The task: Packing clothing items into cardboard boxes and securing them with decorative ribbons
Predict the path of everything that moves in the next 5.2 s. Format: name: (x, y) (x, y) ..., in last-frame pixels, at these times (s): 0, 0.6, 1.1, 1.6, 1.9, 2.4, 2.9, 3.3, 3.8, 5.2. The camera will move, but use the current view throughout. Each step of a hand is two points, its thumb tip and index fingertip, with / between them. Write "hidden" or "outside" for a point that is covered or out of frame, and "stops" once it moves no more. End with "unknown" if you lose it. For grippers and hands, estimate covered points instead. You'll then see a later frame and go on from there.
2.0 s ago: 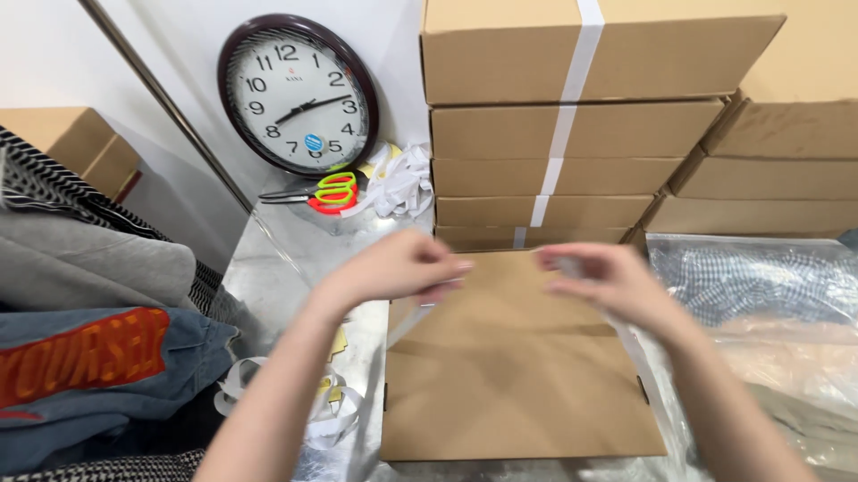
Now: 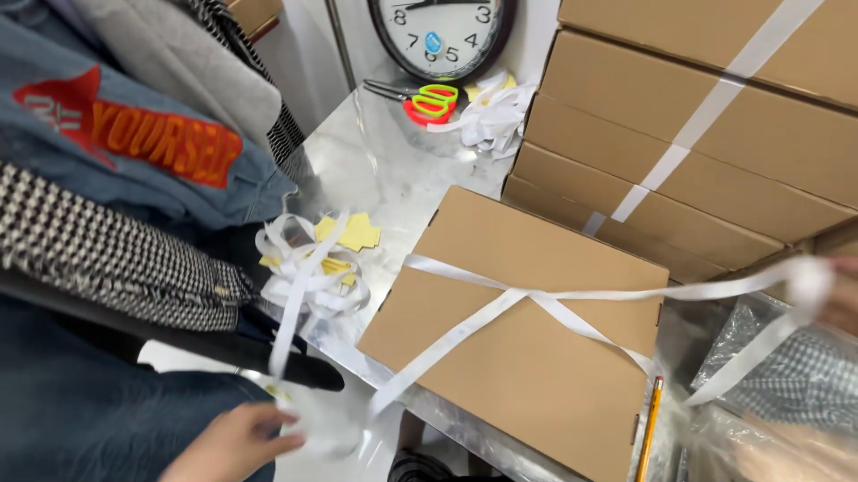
flat brown cardboard box: (523, 328) (523, 328) (523, 328) (523, 328) (523, 328) (511, 317) (508, 335) (544, 309) (522, 339) (532, 351)
long white ribbon: (526, 295) (529, 304) (528, 313) (520, 309) (521, 306) (522, 319) (526, 340) (570, 290) (521, 332) (477, 301)
left hand: (304, 431)/(299, 418) (516, 320)/(496, 324) (483, 383)/(491, 391) (484, 410)/(491, 421) (476, 420)/(483, 426) (475, 438)/(474, 444) (451, 471)/(459, 460) (371, 402)/(386, 387) (367, 381)/(395, 375) (478, 247)/(478, 230)
right hand: (825, 289)/(810, 263) (560, 314)/(564, 304) (564, 289)/(570, 297) (558, 246)/(569, 247) (574, 212)/(570, 222) (561, 240)/(564, 244) (577, 243)/(554, 227) (719, 166)/(697, 166) (631, 288)/(630, 292) (446, 307)/(443, 300)

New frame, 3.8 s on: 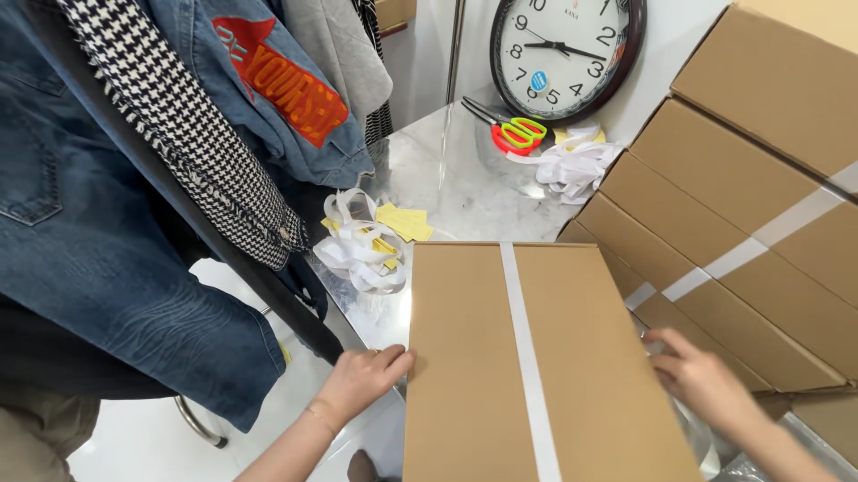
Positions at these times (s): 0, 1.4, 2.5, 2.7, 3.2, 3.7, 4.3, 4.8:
long white ribbon: (528, 368) (499, 316) (560, 323) (555, 312) (471, 284) (518, 368) (524, 371) (530, 367)
left hand: (373, 357)/(399, 360) (517, 269)/(523, 253) (495, 315)/(496, 341) (538, 264)/(544, 256) (488, 228)/(513, 252) (491, 368)/(477, 384) (500, 376)/(494, 389) (522, 369)/(514, 386)
right hand: (654, 370)/(651, 374) (470, 309)/(469, 304) (810, 314)/(802, 298) (636, 275)/(630, 270) (464, 307)/(459, 300) (541, 386)/(545, 396) (542, 371)/(547, 381) (570, 368)/(570, 364)

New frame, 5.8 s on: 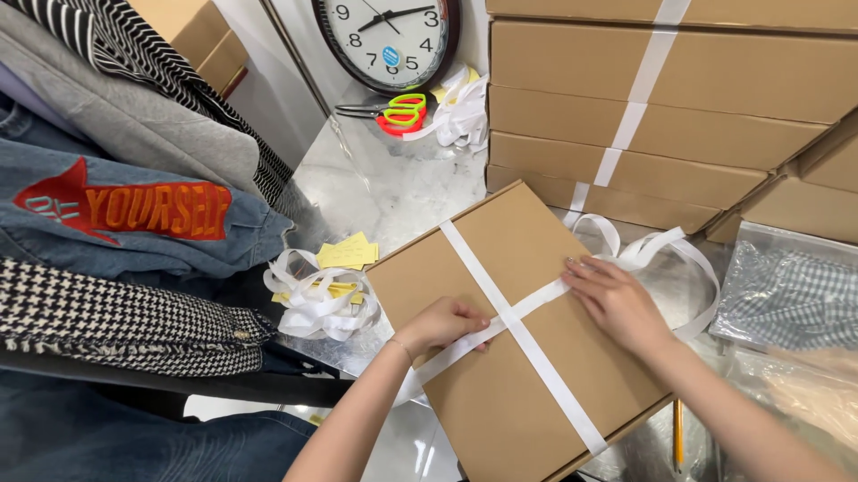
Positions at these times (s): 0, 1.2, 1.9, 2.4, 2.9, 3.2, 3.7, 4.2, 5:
long white ribbon: (511, 317) (515, 312) (508, 312) (536, 323) (514, 323) (519, 331) (505, 340) (510, 325) (516, 320)
left hand: (491, 325)/(492, 329) (542, 345)/(535, 307) (536, 340)/(532, 298) (568, 295)/(609, 328) (502, 339)/(510, 341) (497, 382)/(487, 347) (442, 405)/(454, 434) (547, 400)/(544, 414) (506, 396)/(512, 396)
right hand: (570, 292)/(564, 279) (515, 235)/(491, 219) (640, 246)/(644, 245) (730, 210)/(728, 188) (573, 319)/(556, 344) (557, 289)/(535, 295) (530, 311)/(508, 303) (612, 320)/(606, 295) (591, 306)/(604, 307)

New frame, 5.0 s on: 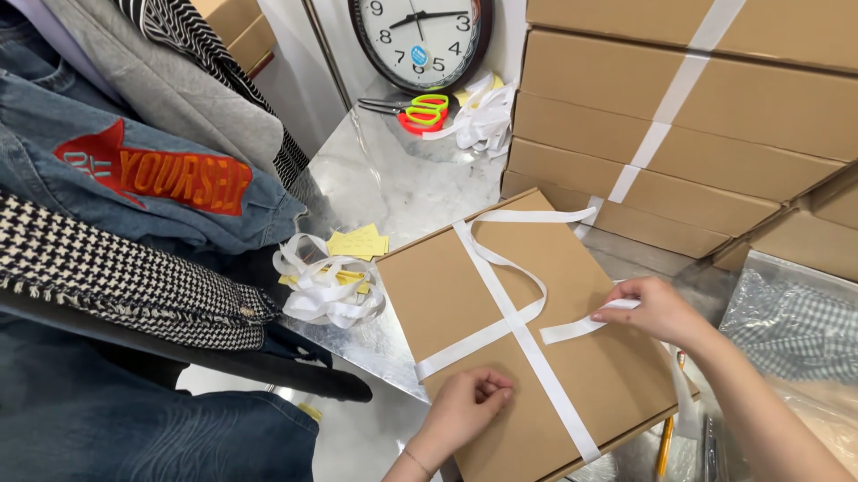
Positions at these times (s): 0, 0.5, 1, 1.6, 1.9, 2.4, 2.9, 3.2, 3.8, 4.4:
left hand: (505, 393)/(510, 394) (502, 385)/(509, 386) (488, 374)/(498, 374) (466, 353)/(467, 348) (325, 386)/(324, 391) (337, 402)/(336, 409) (375, 384)/(375, 394) (365, 391)/(364, 400) outside (474, 349)/(465, 344)
right hand: (594, 315)/(607, 317) (569, 312)/(583, 323) (563, 319)/(562, 338) (550, 326)/(551, 327) (584, 298)/(581, 303) (677, 358)/(667, 384) (677, 367)/(681, 355) (671, 303)/(668, 295) (598, 244)/(606, 246) (554, 252)/(562, 249)

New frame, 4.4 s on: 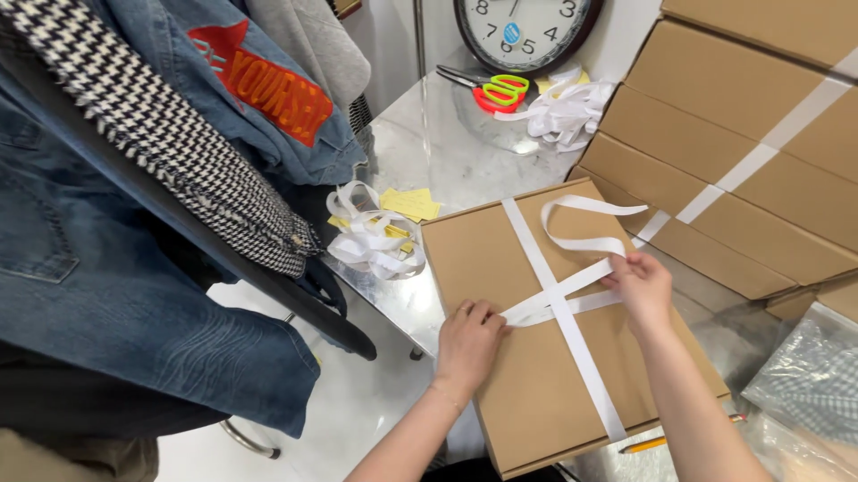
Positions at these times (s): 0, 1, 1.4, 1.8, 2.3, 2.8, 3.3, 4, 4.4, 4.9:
long white ribbon: (556, 300) (570, 301) (576, 330) (580, 326) (578, 309) (580, 305) (567, 294) (565, 295) (559, 303) (564, 297)
left hand: (510, 329)/(501, 322) (567, 260)/(557, 269) (578, 264)/(585, 300) (597, 279)/(589, 311) (562, 277)/(561, 272) (508, 245)/(516, 239) (429, 242)/(438, 234) (383, 286)/(397, 277) (376, 326)/(389, 318) (476, 335)/(468, 328)
right hand: (609, 257)/(617, 256) (555, 306)/(559, 312) (588, 320)/(595, 339) (600, 305)/(620, 318) (599, 297)/(597, 308) (648, 268)/(635, 286) (783, 261)/(768, 285) (789, 219)/(781, 237) (770, 249)/(764, 252) (627, 312)/(629, 282)

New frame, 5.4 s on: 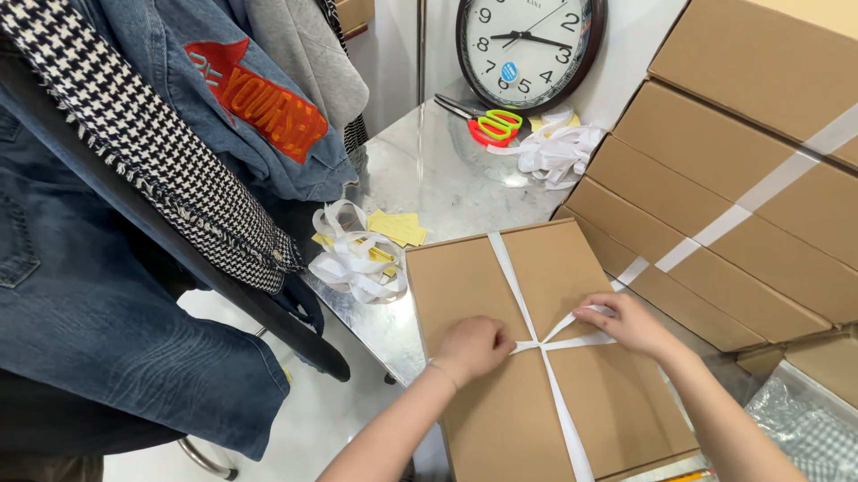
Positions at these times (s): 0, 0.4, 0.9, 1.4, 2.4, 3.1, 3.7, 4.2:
flat brown cardboard box: (543, 348) (543, 348) (535, 350) (525, 345) stops
long white ribbon: (542, 345) (543, 344) (528, 337) (528, 337) (528, 337) (528, 337) (526, 340) (528, 324)
left hand: (510, 345)/(498, 349) (506, 348)/(503, 351) (454, 394)/(417, 363) (451, 407)/(408, 351) (502, 375)/(479, 321) (522, 349)/(495, 308) (512, 348)/(482, 365) (517, 288)/(521, 284)
right hand: (575, 316)/(573, 321) (587, 292)/(584, 292) (650, 338)/(616, 343) (619, 331)/(610, 338) (616, 301)/(603, 310) (598, 323)/(607, 302) (581, 326)/(582, 336) (538, 284)/(532, 280)

